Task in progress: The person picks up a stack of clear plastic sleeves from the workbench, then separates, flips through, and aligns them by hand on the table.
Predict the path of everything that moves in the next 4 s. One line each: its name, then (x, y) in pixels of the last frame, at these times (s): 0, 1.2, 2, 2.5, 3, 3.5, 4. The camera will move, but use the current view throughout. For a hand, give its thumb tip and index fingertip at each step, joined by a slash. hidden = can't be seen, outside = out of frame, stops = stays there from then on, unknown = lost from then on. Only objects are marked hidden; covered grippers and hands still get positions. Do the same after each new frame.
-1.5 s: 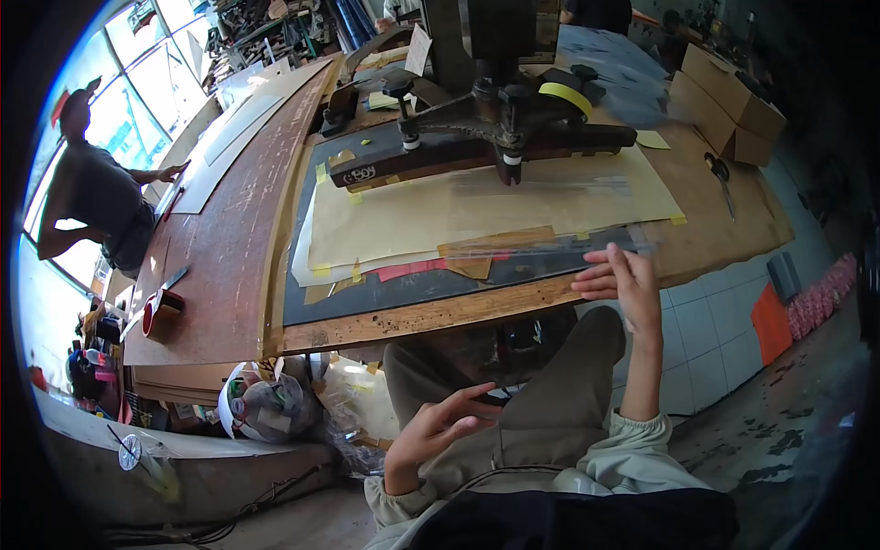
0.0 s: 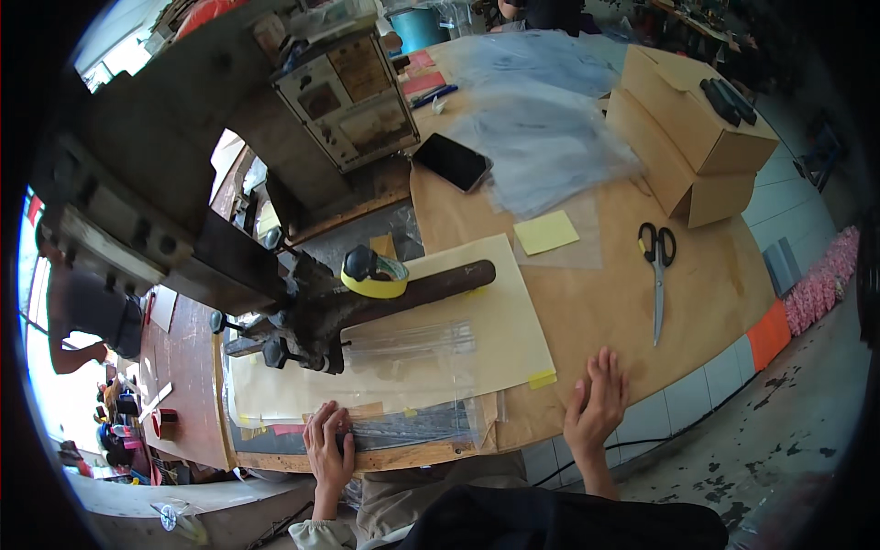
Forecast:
stack of clear plastic sleeves: (547, 148) (547, 148) (547, 148) (537, 150) (515, 141) (526, 114) (598, 268)
left hand: (347, 436)/(340, 412) (341, 430)/(330, 407) (344, 442)/(325, 414) (372, 459)/(344, 465) (536, 244)/(534, 224) (562, 234)/(557, 228) (570, 328)/(546, 324)
right hand: (582, 383)/(595, 361) (578, 383)/(590, 359) (618, 215)/(614, 211) (582, 153)/(587, 159) (540, 162)/(542, 157) (540, 118)/(544, 111) (665, 390)/(654, 398)

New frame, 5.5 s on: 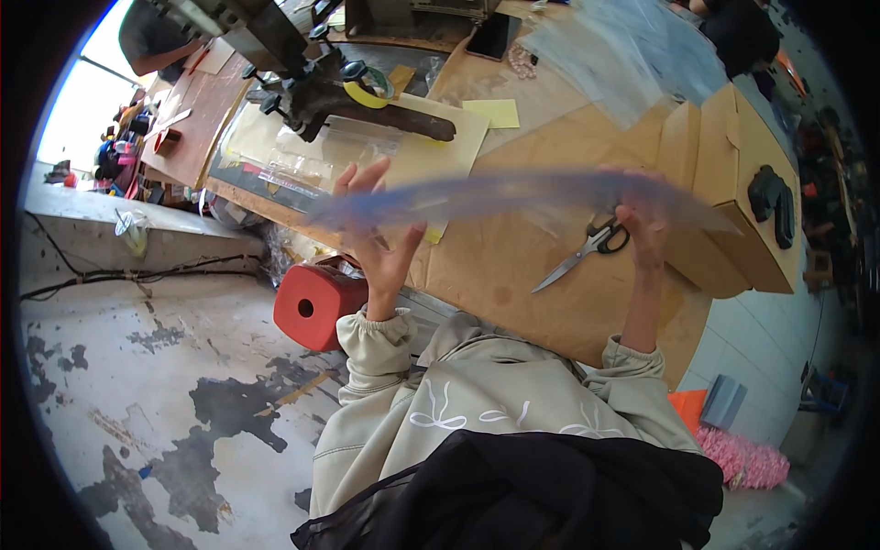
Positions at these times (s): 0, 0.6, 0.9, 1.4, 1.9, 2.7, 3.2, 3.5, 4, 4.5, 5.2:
stack of clear plastic sleeves: (516, 197) (499, 133) (521, 160) (522, 223) (523, 217) (514, 213) (597, 192) (537, 229) (641, 193) (539, 219) (544, 217)
left hand: (429, 210)/(368, 171) (422, 187)/(373, 160) (436, 217)/(389, 193) (471, 275)/(447, 245) (466, 274)/(454, 253) (490, 254)/(477, 231) (486, 278)/(447, 233) (499, 267)/(458, 232) (494, 270)/(451, 229) (473, 267)/(450, 235) (518, 248)/(507, 235)
right hand: (616, 195)/(628, 178) (605, 170)/(634, 136) (614, 183)/(635, 158) (527, 238)/(541, 204) (482, 283)/(489, 248) (562, 254)/(550, 211) (677, 229)/(694, 156) (523, 281)/(506, 234) (702, 238)/(709, 169) (516, 242)/(498, 212) (509, 223)/(512, 211)

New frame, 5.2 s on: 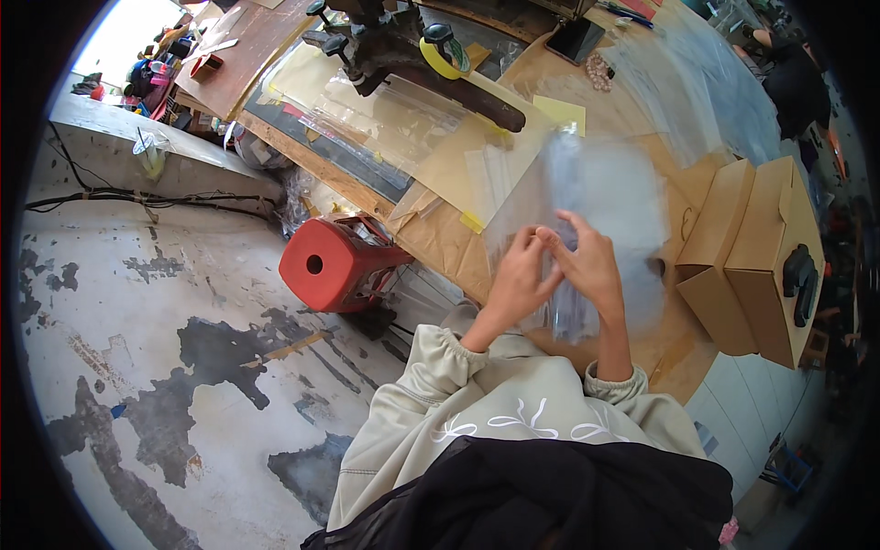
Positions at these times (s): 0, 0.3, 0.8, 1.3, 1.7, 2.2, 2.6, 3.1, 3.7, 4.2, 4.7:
stack of clear plastic sleeves: (594, 236) (660, 232) (593, 233) (607, 230) (685, 224) (687, 236) (605, 234) (570, 240) (575, 111) (560, 133) (562, 160)
left hand: (557, 259)/(549, 243) (534, 280)/(519, 241) (518, 273)/(484, 223) (520, 268)/(509, 227) (516, 272)/(494, 226) (544, 303)/(543, 262) (511, 273)/(491, 240) (515, 238)/(478, 204) (464, 207)/(417, 177) (455, 142)/(393, 117) (466, 182)/(429, 158)
right hand: (555, 232)/(559, 220) (685, 229)/(708, 190) (554, 231)/(551, 207) (619, 227)/(613, 212) (699, 254)/(693, 211) (714, 239)/(750, 191) (544, 273)/(560, 214) (642, 207)/(642, 204) (689, 185)/(718, 141) (665, 169)/(677, 146) (639, 194)/(656, 185)

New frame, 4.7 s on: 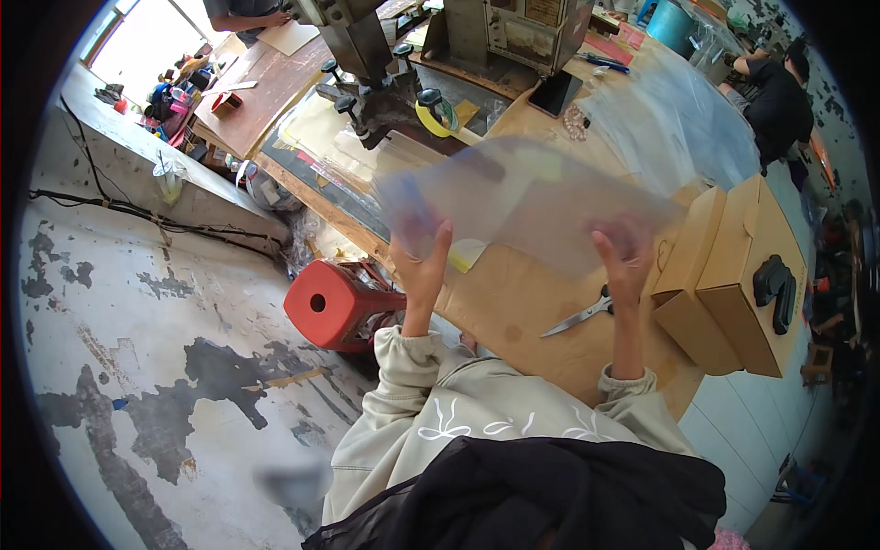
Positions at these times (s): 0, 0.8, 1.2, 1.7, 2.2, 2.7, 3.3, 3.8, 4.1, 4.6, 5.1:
stack of clear plastic sleeves: (529, 203) (500, 283) (507, 280) (507, 284) (501, 286) (509, 285) (505, 286) (507, 286) (512, 286) (507, 284) (505, 282)
thin batch of clear plastic sleeves: (633, 137) (633, 137) (645, 129) (641, 127) (543, 278) (529, 301) hidden hidden hidden hidden hidden
few loose clear plastic sleeves: hidden hidden hidden hidden (614, 132) (634, 131) (665, 163) (546, 302) (566, 302) (543, 283) (529, 286)
left hand: (451, 224)/(421, 204) (441, 321)/(440, 313) (449, 315)/(440, 309) (449, 311)/(437, 307) (448, 309)/(432, 286) (462, 313)/(453, 303) (486, 326)/(454, 300) (496, 316)/(468, 288) (506, 309)/(489, 284) (487, 282)/(477, 276) (468, 285)/(460, 273)
right hand: (600, 228)/(614, 219) (627, 177)/(637, 141) (649, 166)/(652, 147) (665, 157)/(667, 142) (527, 312)/(541, 292) (633, 161)/(644, 136) (672, 190)/(676, 167) (595, 313)/(621, 282) (621, 309)/(647, 287) (590, 300)/(600, 276) (587, 308)/(596, 275)

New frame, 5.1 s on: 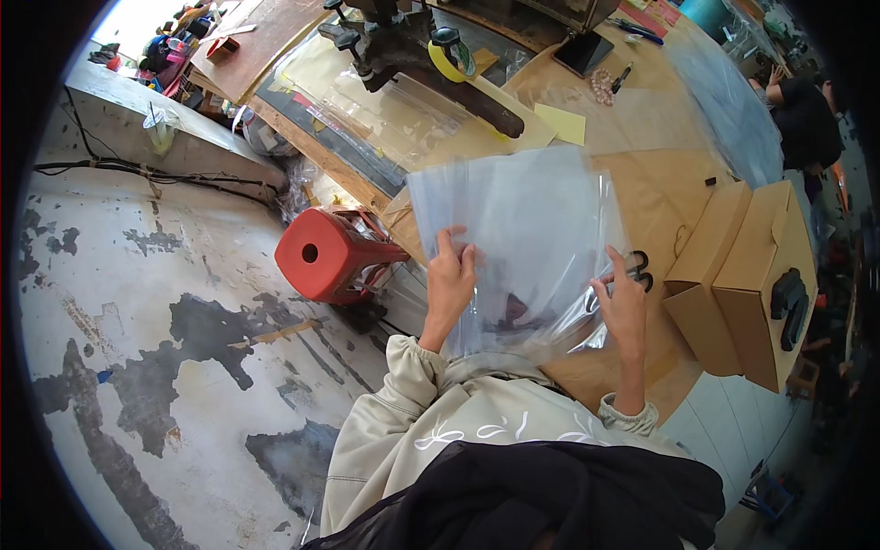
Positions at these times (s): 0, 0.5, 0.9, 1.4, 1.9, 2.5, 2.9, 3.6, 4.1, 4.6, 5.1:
stack of clear plastic sleeves: (512, 247) (513, 251) (514, 253) (514, 252) (518, 250) (524, 254) (502, 250) (485, 258) (485, 260) (517, 267) (575, 274)
left hand: (471, 246)/(463, 232) (469, 245)/(455, 239) (470, 243)/(457, 238) (468, 244)/(455, 238) (480, 249)/(457, 237) (495, 264)/(475, 246) (432, 256)/(412, 240) (407, 265)/(397, 247) (407, 266)/(400, 249) (417, 247)/(405, 236) (500, 228)/(487, 210)
right hand: (597, 285)/(610, 251) (585, 321)/(577, 298) (606, 308)/(598, 298) (603, 297)/(599, 293) (627, 294)/(636, 270) (614, 287)/(619, 277) (619, 260)/(625, 249) (561, 246)/(568, 223) (567, 241)/(569, 216) (587, 269)/(589, 234) (648, 300)/(651, 282)

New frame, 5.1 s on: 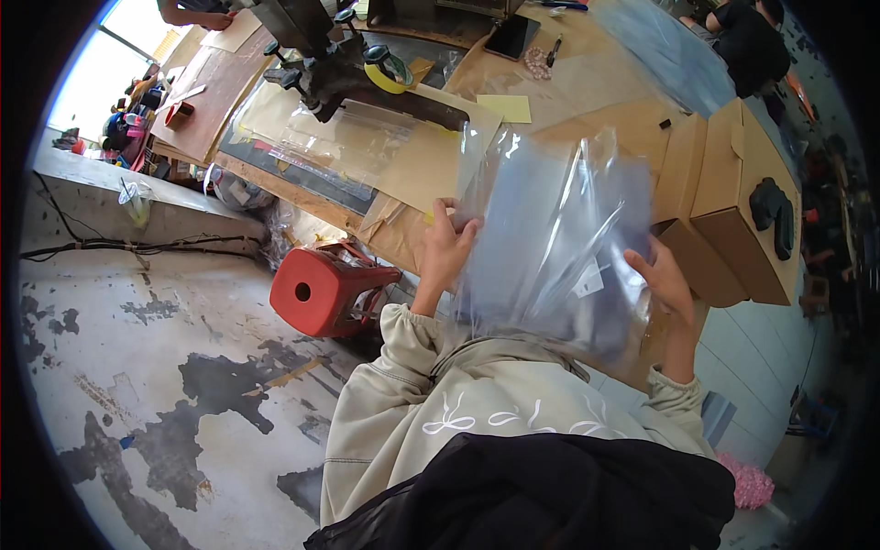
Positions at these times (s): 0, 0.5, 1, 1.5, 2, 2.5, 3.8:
stack of clear plastic sleeves: (553, 245) (549, 247) (570, 244) (728, 215) (709, 216) (686, 204) (503, 240)
left hand: (471, 220)/(454, 207) (414, 221)/(404, 193) (414, 212)/(411, 185) (457, 244)/(460, 212) (509, 296)/(521, 257) (516, 303)/(532, 276) (431, 238)/(399, 221)
right hand: (630, 250)/(629, 233) (609, 261)/(617, 230) (637, 258)/(635, 230) (808, 298)/(791, 278) (794, 285)/(776, 272) (777, 266)/(760, 249) (566, 214)/(590, 188)

